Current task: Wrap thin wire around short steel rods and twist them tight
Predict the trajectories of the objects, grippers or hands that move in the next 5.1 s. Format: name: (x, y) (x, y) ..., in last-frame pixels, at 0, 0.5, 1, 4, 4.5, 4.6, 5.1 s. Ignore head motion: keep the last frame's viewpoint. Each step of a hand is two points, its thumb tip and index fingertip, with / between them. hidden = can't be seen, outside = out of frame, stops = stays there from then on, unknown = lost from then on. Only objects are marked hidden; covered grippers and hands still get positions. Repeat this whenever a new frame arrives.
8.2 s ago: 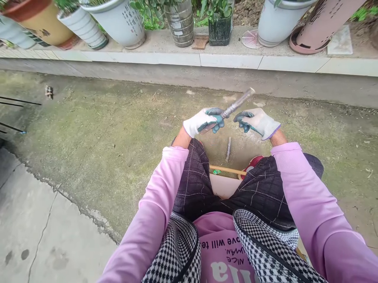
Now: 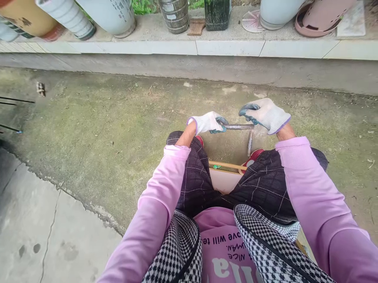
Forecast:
short wire-wrapped rod: hidden (224, 99) (235, 128) (232, 125) (229, 107) (229, 105) (227, 100)
right hand: (241, 114)/(240, 117) (232, 119)/(232, 121) (238, 118)/(238, 121) (226, 121)/(236, 121) (223, 113)/(235, 113) (225, 113)/(236, 112) (226, 109)/(232, 113)

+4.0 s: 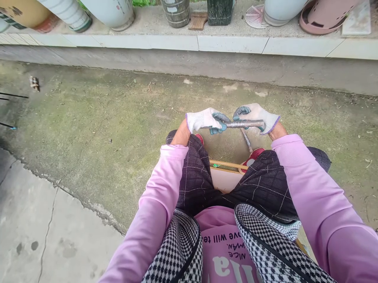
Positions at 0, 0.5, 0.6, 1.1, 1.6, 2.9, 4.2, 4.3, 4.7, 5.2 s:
short wire-wrapped rod: (234, 124) (231, 105) (231, 104) (229, 99) (232, 101) (236, 112) (197, 105) (198, 106) (206, 115) (172, 139)
thin wire strand: hidden hidden hidden hidden hidden hidden (250, 127) (259, 127) (297, 145) (256, 157)
left hand: (226, 128)/(230, 122) (226, 114)/(229, 109) (226, 113)/(229, 107) (227, 108)/(227, 102) (228, 111)/(230, 104) (227, 113)/(228, 108) (197, 98)/(202, 98) (198, 95)/(206, 96) (201, 88)/(223, 102) (184, 129)/(178, 135)
right hand: (227, 120)/(237, 120) (225, 112)/(237, 112) (226, 112)/(238, 111) (227, 108)/(233, 112) (229, 110)/(237, 111) (241, 107)/(246, 108) (276, 142)/(276, 140) (291, 147)/(288, 144) (346, 176)/(341, 167) (307, 176)/(305, 175)

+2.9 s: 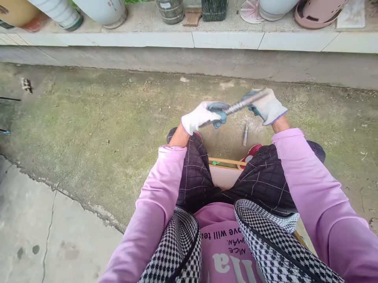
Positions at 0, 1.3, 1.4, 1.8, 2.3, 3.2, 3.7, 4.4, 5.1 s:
short wire-wrapped rod: (234, 108) (194, 103) (195, 103) (203, 112) (170, 137) (194, 121) (193, 118) (190, 134) (195, 159)
wire-wrapped rod with thick coil: (246, 134) (246, 134) (246, 134) (246, 134) (246, 134) (246, 134) (246, 134) (254, 86) (221, 121)
thin wire strand: hidden (248, 122) (257, 123) (295, 139) (254, 152) (223, 141) (220, 134) (204, 122) (219, 182)
left hand: (224, 110)/(225, 105) (194, 95)/(198, 94) (195, 92)/(203, 93) (197, 84)/(220, 98) (182, 127)/(175, 133) (209, 121)/(197, 134) (207, 119)/(198, 133) (205, 136)/(196, 139) (219, 164)/(205, 164)
right hand: (239, 104)/(244, 104) (274, 137)/(274, 135) (289, 142)/(286, 138) (342, 168)/(337, 159) (305, 169)/(303, 169) (251, 133)/(255, 134) unknown

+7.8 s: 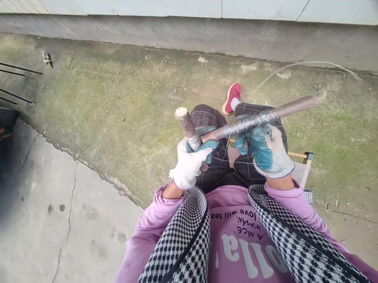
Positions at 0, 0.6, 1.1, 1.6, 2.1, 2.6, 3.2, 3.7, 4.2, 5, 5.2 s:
short wire-wrapped rod: (194, 141) (196, 140) (203, 133) (212, 125) (220, 123) (222, 124) (187, 116) (222, 110) (217, 103) (213, 113) (211, 113)
wire-wrapped rod with thick coil: (257, 120) (237, 121) (253, 130) (268, 131) (275, 119) (281, 112) (268, 113) stops
thin wire strand: (307, 63) (248, 162) (292, 132) (258, 80) (278, 117) (275, 116) (231, 134) (250, 121) (245, 109) (255, 142) (256, 144)
left hand: (218, 141)/(211, 135) (216, 137)/(206, 137) (222, 136)/(217, 126) (230, 130)/(224, 125) (236, 129)/(234, 125) (238, 129)/(235, 126) (206, 117)/(201, 114) (257, 109)/(245, 120) (256, 97)/(241, 111) (245, 109)/(234, 114) (248, 107)/(236, 116)
right hand: (251, 127)/(243, 138) (258, 138)/(256, 141) (302, 110)/(300, 113) (312, 129)/(309, 120) (308, 111)/(301, 102) (288, 109)/(287, 109) (280, 107)/(284, 109) (259, 128)/(256, 127) (247, 142)/(238, 142) (277, 108)/(278, 109) (268, 112)/(266, 110)

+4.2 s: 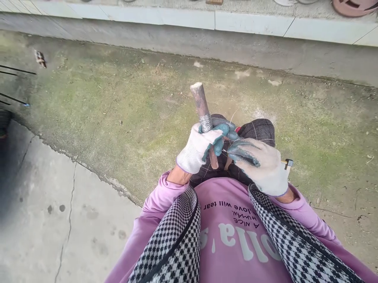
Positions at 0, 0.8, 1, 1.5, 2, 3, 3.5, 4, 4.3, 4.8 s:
short wire-wrapped rod: (206, 125) (203, 131) (201, 132) (203, 136) (216, 140) (209, 133) (206, 136) (208, 137) stops
thin wire strand: (229, 130) (237, 157) (237, 160) (237, 163) (236, 162) (235, 142) (235, 140) (235, 138) (234, 143) (233, 159)
left hand: (235, 125)/(227, 130) (229, 130)/(222, 131) (230, 130)/(224, 133) (233, 135)/(223, 138) (232, 141)/(226, 132) (242, 136)/(227, 139) (238, 136)/(223, 141) (239, 138)/(225, 141) (240, 141)/(223, 144) (233, 141)/(221, 151)
right hand: (231, 156)/(224, 155) (253, 132)/(253, 134) (247, 134)/(245, 133) (242, 137)/(240, 137) (242, 140)/(236, 139) (238, 145)/(235, 142) (239, 144)/(234, 143) (240, 144)/(233, 142) (240, 147)/(232, 146) (243, 138)/(237, 137)

